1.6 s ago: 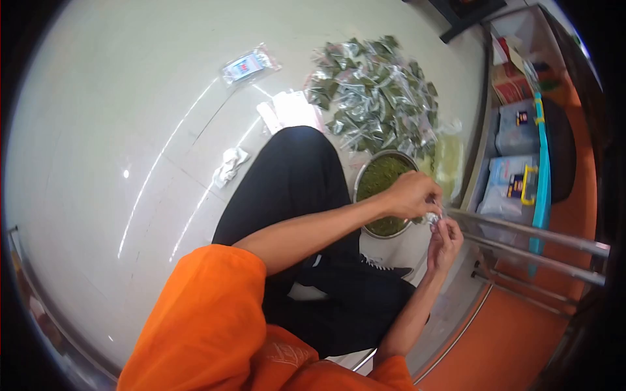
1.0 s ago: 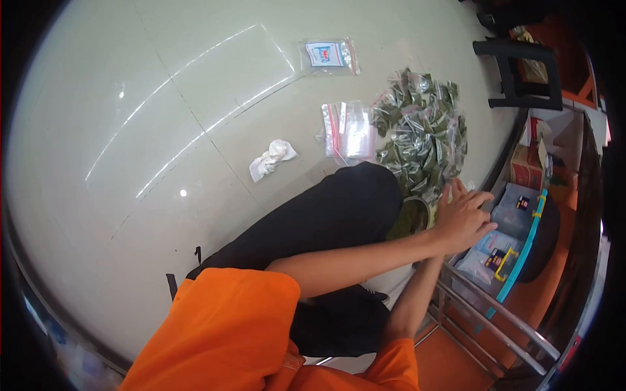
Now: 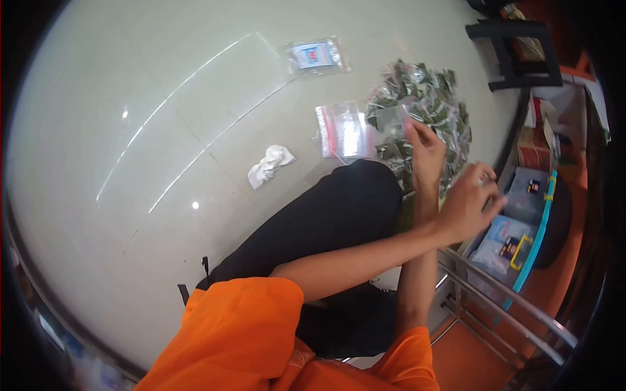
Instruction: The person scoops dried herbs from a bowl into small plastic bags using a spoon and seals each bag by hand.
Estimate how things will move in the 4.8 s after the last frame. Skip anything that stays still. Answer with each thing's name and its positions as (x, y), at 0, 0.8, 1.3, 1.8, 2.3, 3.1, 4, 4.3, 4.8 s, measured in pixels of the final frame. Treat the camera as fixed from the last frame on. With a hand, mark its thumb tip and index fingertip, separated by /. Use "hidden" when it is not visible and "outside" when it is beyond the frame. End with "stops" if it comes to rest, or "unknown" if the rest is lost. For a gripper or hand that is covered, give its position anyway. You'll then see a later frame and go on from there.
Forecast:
small clear zip bag: (392, 119) (447, 252) (452, 257) (449, 254) (449, 256) (441, 273) (434, 275) stops
left hand: (502, 202)/(490, 202) (449, 256)/(446, 253) (450, 269)/(448, 264) (447, 264)/(439, 261) (445, 261)/(434, 258) (429, 273)/(460, 267) (422, 275)/(442, 270) (420, 274)/(441, 271) (428, 270)/(447, 268)
right hand: (407, 126)/(403, 124) (448, 262)/(453, 258) (449, 274)/(450, 270) (449, 270)/(450, 268) (452, 266)/(458, 266) (439, 270)/(445, 264) (434, 277)/(437, 274) (429, 278)/(432, 276) (429, 272)/(433, 264)

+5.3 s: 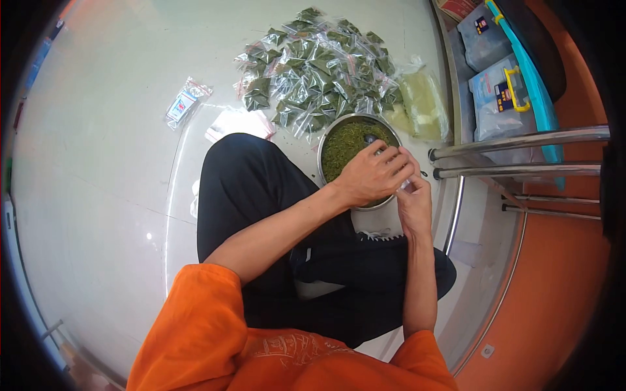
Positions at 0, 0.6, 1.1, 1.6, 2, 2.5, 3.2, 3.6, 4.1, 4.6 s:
small clear zip bag: (405, 182) (378, 121) (352, 103) (342, 134) (343, 133) (343, 132) (352, 122) (375, 137) (381, 146) (382, 147)
dark long-handled spoon: (378, 145) (378, 145) (400, 145) (399, 158) (399, 159) (413, 162) (412, 157) (426, 155) (422, 159) (424, 165)
left hand: (394, 177)/(402, 168) (389, 123)/(375, 116) (377, 103)/(358, 101) (362, 131)/(335, 129) (365, 130)/(347, 129) (368, 128)/(349, 127) (368, 128)/(351, 120) (381, 149)/(374, 131) (380, 159)/(385, 134) (394, 160)/(390, 142)
right hand: (387, 183)/(387, 164) (422, 155)/(423, 142) (421, 160)/(417, 153) (415, 171)/(408, 163) (411, 172)/(403, 166) (417, 170)/(414, 171) (417, 165)/(414, 166) (434, 167)/(431, 166) (431, 169)/(429, 169) (421, 174)/(420, 169)

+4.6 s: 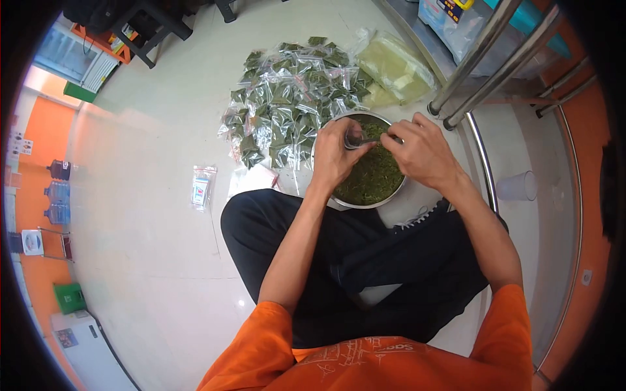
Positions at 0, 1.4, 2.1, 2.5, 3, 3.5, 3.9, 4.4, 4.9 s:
small clear zip bag: (353, 141) (364, 142) (370, 147) (371, 147) (371, 143) (366, 140) (364, 142) (365, 145) (366, 139)
dark long-handled spoon: (375, 141) (420, 142) stops
left hand: (372, 145)/(357, 132) (359, 128)/(360, 117) (366, 140)/(364, 135) (368, 139)/(367, 135) (359, 134)/(361, 132) (352, 128)/(354, 131) (357, 132)/(357, 131) (364, 138)/(361, 137) (363, 144)/(360, 137)
right hand: (397, 145)/(393, 141) (371, 139)/(369, 131) (380, 135)/(380, 136) (378, 138)/(380, 137) (384, 136)/(383, 134) (385, 137)/(384, 135) (381, 141)/(382, 138) (376, 141)/(376, 137) (385, 138)/(384, 134)

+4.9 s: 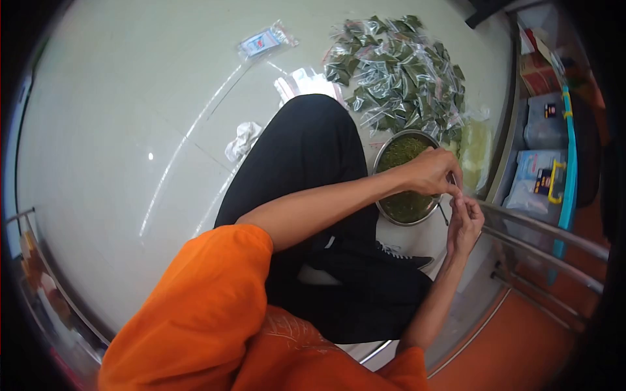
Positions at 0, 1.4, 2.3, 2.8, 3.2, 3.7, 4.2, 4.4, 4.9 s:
small clear zip bag: hidden hidden (304, 95) (333, 57) (480, 143) (454, 196) (453, 190) (453, 189) (448, 185)
left hand: (457, 193)/(456, 185) (437, 68)/(471, 89) (449, 42)/(443, 57) (410, 34)/(397, 27) (470, 146)/(470, 140) (459, 209)/(457, 205) (456, 205)/(448, 204) (453, 204)/(446, 204) (453, 199)/(443, 198)
right hand: (457, 199)/(459, 197) (458, 110)/(475, 83) (289, 92)/(298, 86) (359, 51)/(355, 51) (478, 159)/(480, 152) (452, 211)/(459, 204) (462, 211)/(461, 206) (462, 213)/(461, 210) (458, 205)/(458, 208)

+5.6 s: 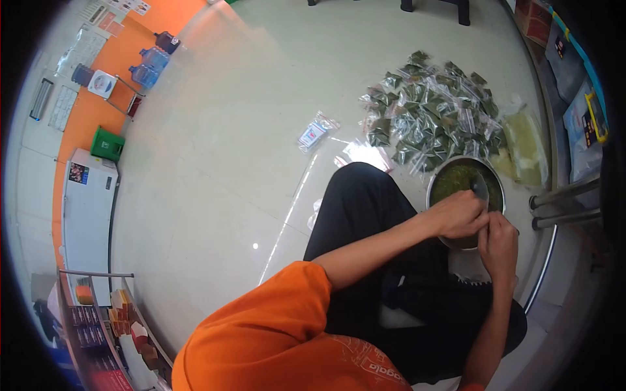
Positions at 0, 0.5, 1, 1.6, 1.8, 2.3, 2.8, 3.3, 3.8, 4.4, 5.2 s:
small clear zip bag: (481, 195) (483, 198) (485, 205) (486, 203) (484, 201) (493, 208) (482, 218) (480, 219) (482, 222) (470, 165) (447, 172)
dark long-handled spoon: (476, 189) (476, 189) (476, 189) (476, 189) (476, 189) (476, 189) (476, 189) (476, 189) (476, 189) (476, 189) (495, 205)
left hand: (484, 215)/(474, 214) (485, 216)/(479, 223) (480, 215)/(472, 222) (488, 210)/(476, 214) (482, 209)/(470, 214) (482, 239)/(482, 215) (476, 219)/(498, 205) (471, 224)/(496, 203) (474, 225)/(498, 205) (484, 176)/(478, 160) (465, 169)/(450, 166)
right hand: (484, 224)/(488, 223) (486, 223)/(490, 227) (493, 215)/(496, 221) (497, 215)/(501, 213) (495, 216)/(498, 208) (496, 216)/(499, 206) (483, 220)/(486, 219) (483, 225)/(486, 218) (476, 226)/(478, 219) (519, 206)/(520, 200) (511, 222)/(507, 215)

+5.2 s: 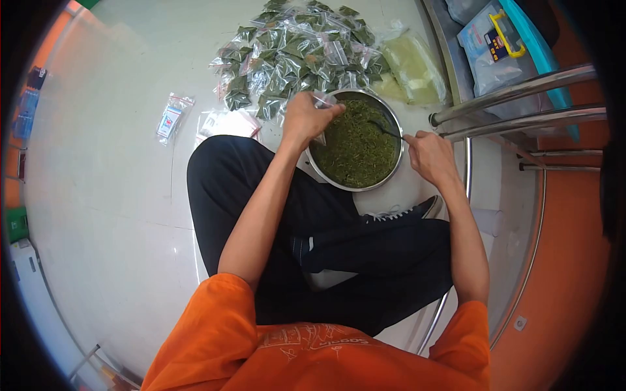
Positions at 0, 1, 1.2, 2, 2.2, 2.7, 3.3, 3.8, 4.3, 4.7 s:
small clear zip bag: (321, 113) (321, 113) (321, 112) (322, 110) (322, 110) (325, 113) (365, 118) (369, 127) (371, 126) (361, 111)
dark long-handled spoon: (390, 134) (400, 136) (399, 138) (401, 135) (403, 136) (400, 134) (413, 126) (406, 134) (395, 126) (409, 113)
left hand: (343, 105)/(323, 106) (347, 104)/(327, 104) (349, 105)/(326, 103) (347, 105)/(328, 104) (342, 104)/(318, 101) (348, 111)/(330, 109) (374, 131)/(362, 107) (371, 142)/(367, 112) (382, 138)/(373, 115) (375, 126)/(362, 102)
right hand: (415, 147)/(408, 141) (415, 141)/(414, 145) (414, 141)/(413, 146) (415, 138)/(414, 143) (415, 137)/(415, 144) (415, 140)/(414, 144) (441, 136)/(439, 138) (434, 142)/(432, 140) (421, 142)/(411, 127) (446, 131)/(442, 122)

